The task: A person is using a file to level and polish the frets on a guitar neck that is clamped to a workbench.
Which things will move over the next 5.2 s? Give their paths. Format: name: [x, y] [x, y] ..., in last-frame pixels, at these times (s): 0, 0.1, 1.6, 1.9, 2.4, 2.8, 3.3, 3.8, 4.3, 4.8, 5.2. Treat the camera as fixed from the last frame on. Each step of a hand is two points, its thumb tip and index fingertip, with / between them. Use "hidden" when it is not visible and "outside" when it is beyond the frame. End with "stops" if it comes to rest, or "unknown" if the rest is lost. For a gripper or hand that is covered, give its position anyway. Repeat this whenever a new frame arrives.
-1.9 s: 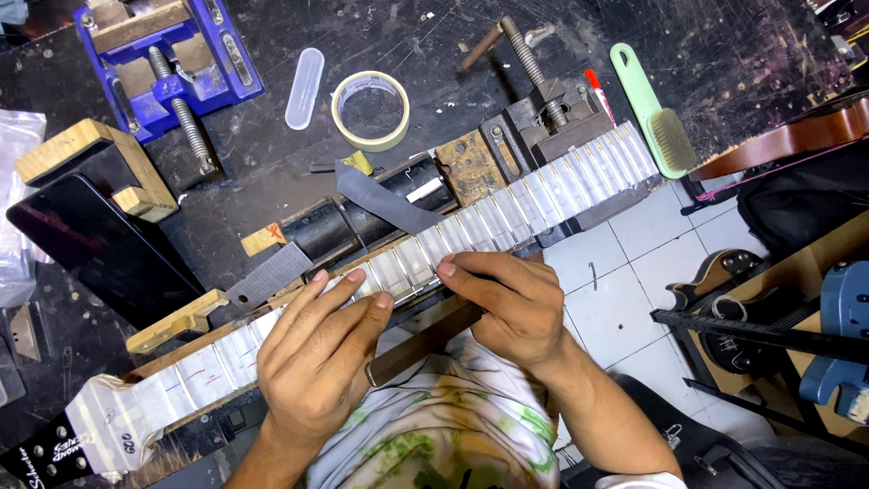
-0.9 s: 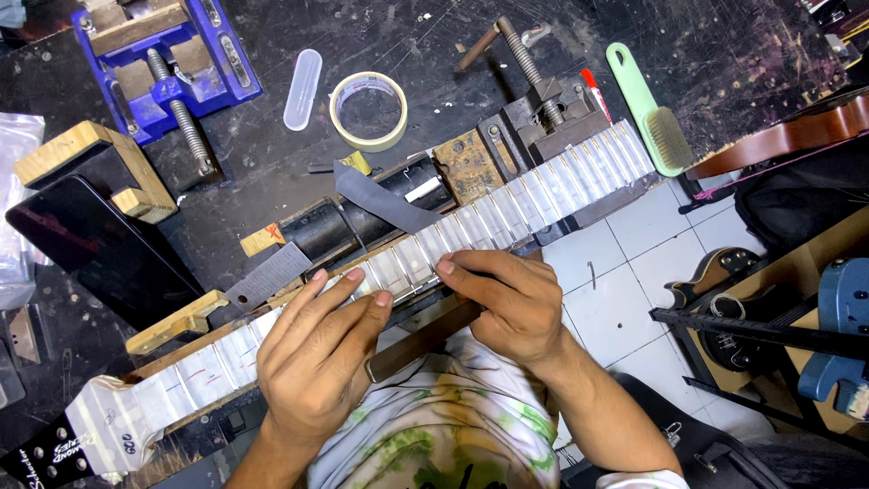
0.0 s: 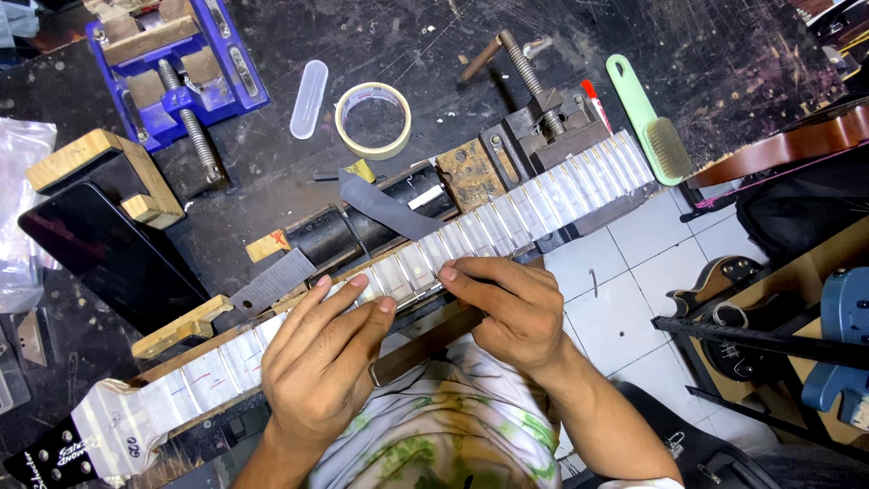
flat metal file with red handle: [425, 346] [426, 348] [430, 346] [433, 349] [438, 357] stops
left hand: [369, 331]/[391, 309] [371, 330]/[392, 311] [378, 320]/[391, 310] [375, 320]/[394, 310] [383, 319]/[398, 314] [390, 321]/[400, 317] stops
right hand: [494, 287]/[446, 278] [494, 286]/[446, 279] [477, 279]/[447, 275] [475, 279]/[449, 277] [473, 279]/[449, 283] [464, 292]/[450, 286] stops

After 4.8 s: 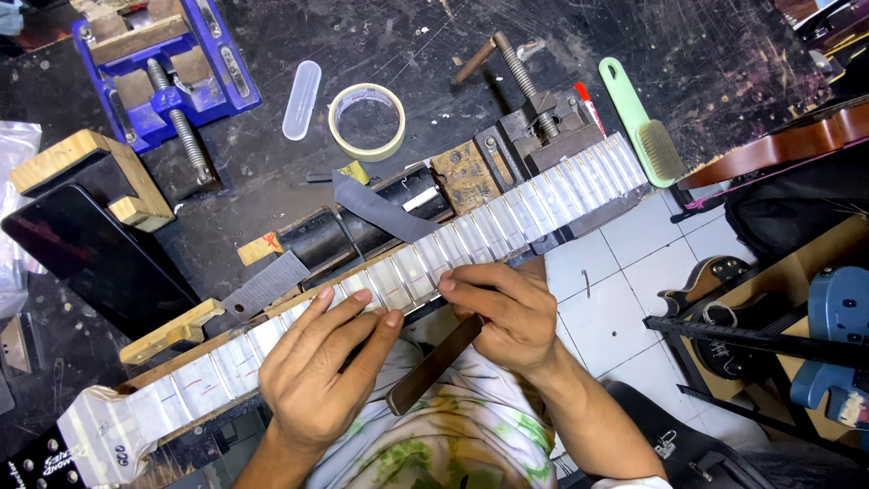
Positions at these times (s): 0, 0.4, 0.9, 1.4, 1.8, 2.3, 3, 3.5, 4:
flat metal file with red handle: [436, 364] [437, 361] [445, 362] [449, 368] [446, 369] [440, 371] [431, 371] [667, 319] outside
small gray metal fret rocker plate: [422, 304] [421, 304] [420, 304] [420, 302] [419, 302] [419, 305] [424, 309] [655, 242] outside
left hand: [389, 321]/[398, 319] [388, 325]/[394, 319] [390, 321]/[392, 323] [388, 320]/[389, 319] [392, 320]/[390, 318] [394, 315]/[392, 321] [405, 332]/[405, 330] [624, 245]/[636, 240] outside
right hand: [454, 288]/[446, 288] [459, 289]/[446, 288] [452, 292]/[448, 288] [450, 295]/[450, 290] [448, 295]/[449, 289] [447, 298]/[443, 291] [495, 299]/[453, 300] [672, 251]/[688, 234] outside

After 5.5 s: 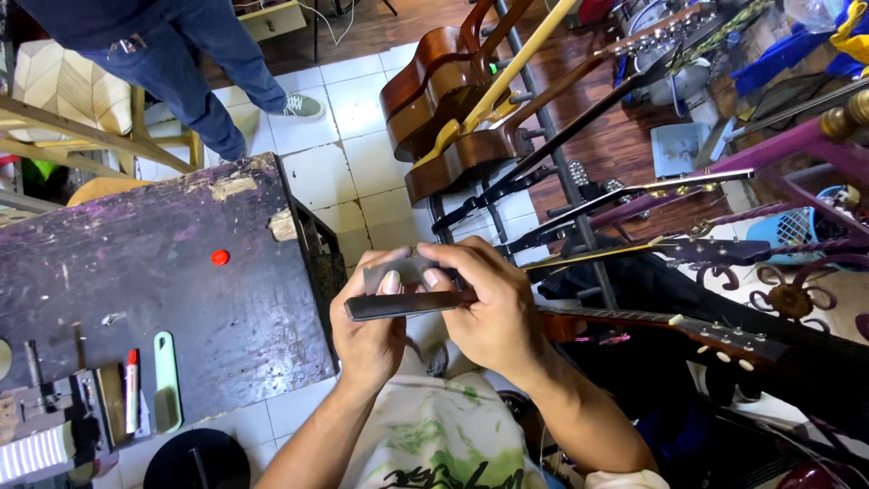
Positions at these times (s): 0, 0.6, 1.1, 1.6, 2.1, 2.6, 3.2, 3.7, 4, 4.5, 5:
flat metal file with red handle: [407, 304] [402, 188] [406, 190] [365, 314] outside outside outside outside outside outside outside
small gray metal fret rocker plate: [405, 273] [402, 161] [405, 163] [356, 282] [112, 476] outside outside outside outside outside outside
left hand: [390, 271]/[405, 248] [383, 173]/[399, 148] [384, 177]/[399, 149] [330, 297]/[340, 263] outside/[96, 450] outside outside outside outside outside outside
right hand: [429, 266]/[418, 248] [427, 154]/[413, 130] [430, 155]/[417, 131] [379, 276]/[363, 260] [118, 470]/[80, 471] outside outside outside outside outside outside

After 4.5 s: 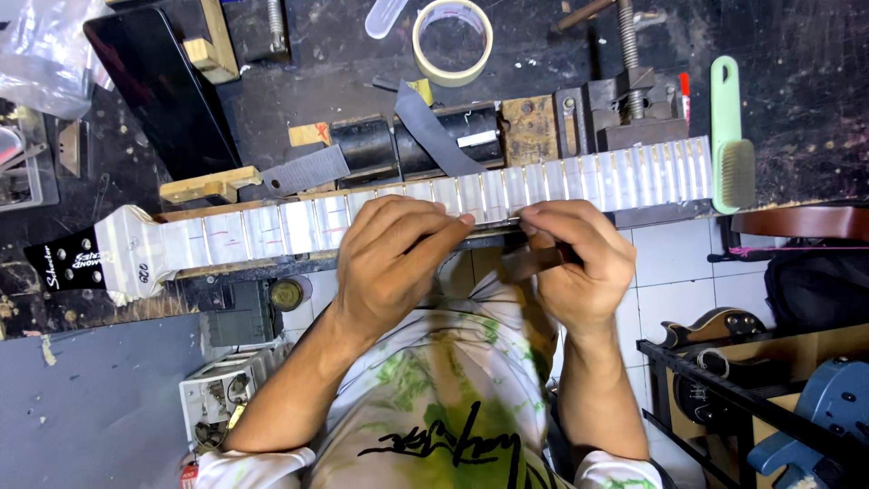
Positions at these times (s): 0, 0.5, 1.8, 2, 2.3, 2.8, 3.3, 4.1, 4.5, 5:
flat metal file with red handle: [535, 261] [535, 285] [522, 299] [522, 298] [518, 296] [493, 228] [489, 221] [514, 164] [518, 164] [513, 169]
small gray metal fret rocker plate: [496, 224] [497, 229] [494, 228] [494, 228] [492, 226] [492, 196] [493, 192] [511, 170] [510, 170] hidden
left hand: [464, 226]/[466, 232] [463, 236]/[468, 236] [464, 234]/[466, 233] [463, 232]/[468, 232] [464, 232]/[465, 232] [463, 203]/[458, 207] [457, 196]/[458, 205] [459, 178]/[488, 176] [461, 175]/[483, 180] [457, 177]/[483, 181]
right hand: [530, 210]/[523, 220] [533, 216]/[521, 223] [523, 220]/[518, 227] [521, 222]/[516, 227] [523, 217]/[516, 223] [531, 192]/[517, 194] [532, 188]/[516, 189] [561, 170]/[541, 156] [559, 167]/[542, 154] [561, 175]/[540, 153]

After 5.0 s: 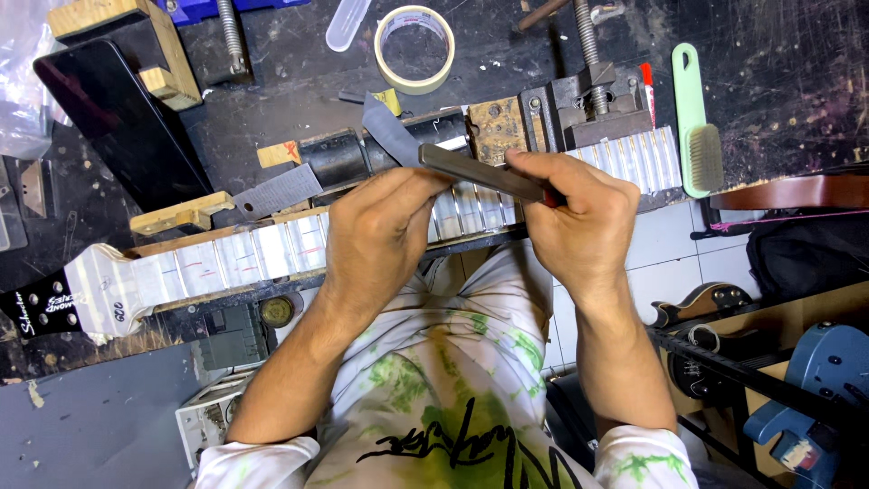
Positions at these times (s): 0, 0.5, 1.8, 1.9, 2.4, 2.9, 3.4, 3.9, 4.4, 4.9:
flat metal file with red handle: [483, 174] [483, 175] [482, 210] [483, 209] [498, 230] [495, 236] [508, 261] [504, 237] [506, 153] [546, 154]
small gray metal fret rocker plate: hidden hidden [484, 186] [485, 188] [493, 208] [492, 210] [495, 231] [502, 215] [498, 166] [510, 160]
left hand: [428, 187]/[453, 189] [425, 188]/[452, 191] [438, 201]/[450, 204] [438, 201]/[450, 204] [447, 214]/[460, 220] [446, 215]/[462, 221] [457, 235]/[468, 239] [456, 213]/[477, 215] [462, 174]/[472, 175] [465, 175]/[478, 168]
right hand: [532, 175]/[508, 156] [531, 176]/[503, 161] [527, 182]/[507, 184] [526, 182]/[508, 185] [534, 197]/[517, 201] [532, 197]/[514, 202] [528, 210]/[516, 218] [542, 198]/[530, 199] [541, 161]/[533, 148] [578, 168]/[563, 148]

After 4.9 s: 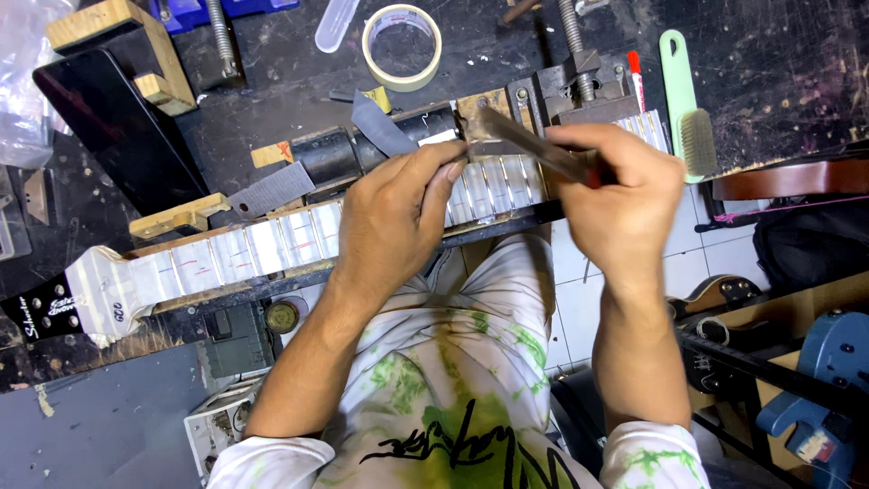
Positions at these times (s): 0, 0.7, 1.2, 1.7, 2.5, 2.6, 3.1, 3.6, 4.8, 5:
flat metal file with red handle: [532, 144] [764, 203] [705, 157] [647, 149] [624, 120] [624, 121] [632, 114] [628, 116] [643, 115] [643, 116]
small gray metal fret rocker plate: [496, 149] [719, 147] [707, 123] [694, 105] stops
mint green brush: [684, 106] [684, 106] [688, 87] [691, 95] stops
left hand: [452, 166]/[464, 158] [473, 188]/[466, 176] [458, 179]/[455, 173] [462, 178]/[458, 172] [678, 266]/[681, 249] [682, 249]/[680, 219] [668, 252]/[667, 191] [660, 257]/[647, 200] [635, 247]/[667, 209] [628, 249]/[663, 220]
right hand: [566, 156]/[549, 137] [715, 190]/[734, 182] [694, 158]/[717, 155] [662, 161]/[671, 147] [654, 159]/[657, 148] [652, 157]/[657, 149] [665, 149]/[660, 142] [651, 153]/[657, 155] [650, 162]/[662, 160] [652, 170]/[662, 159]

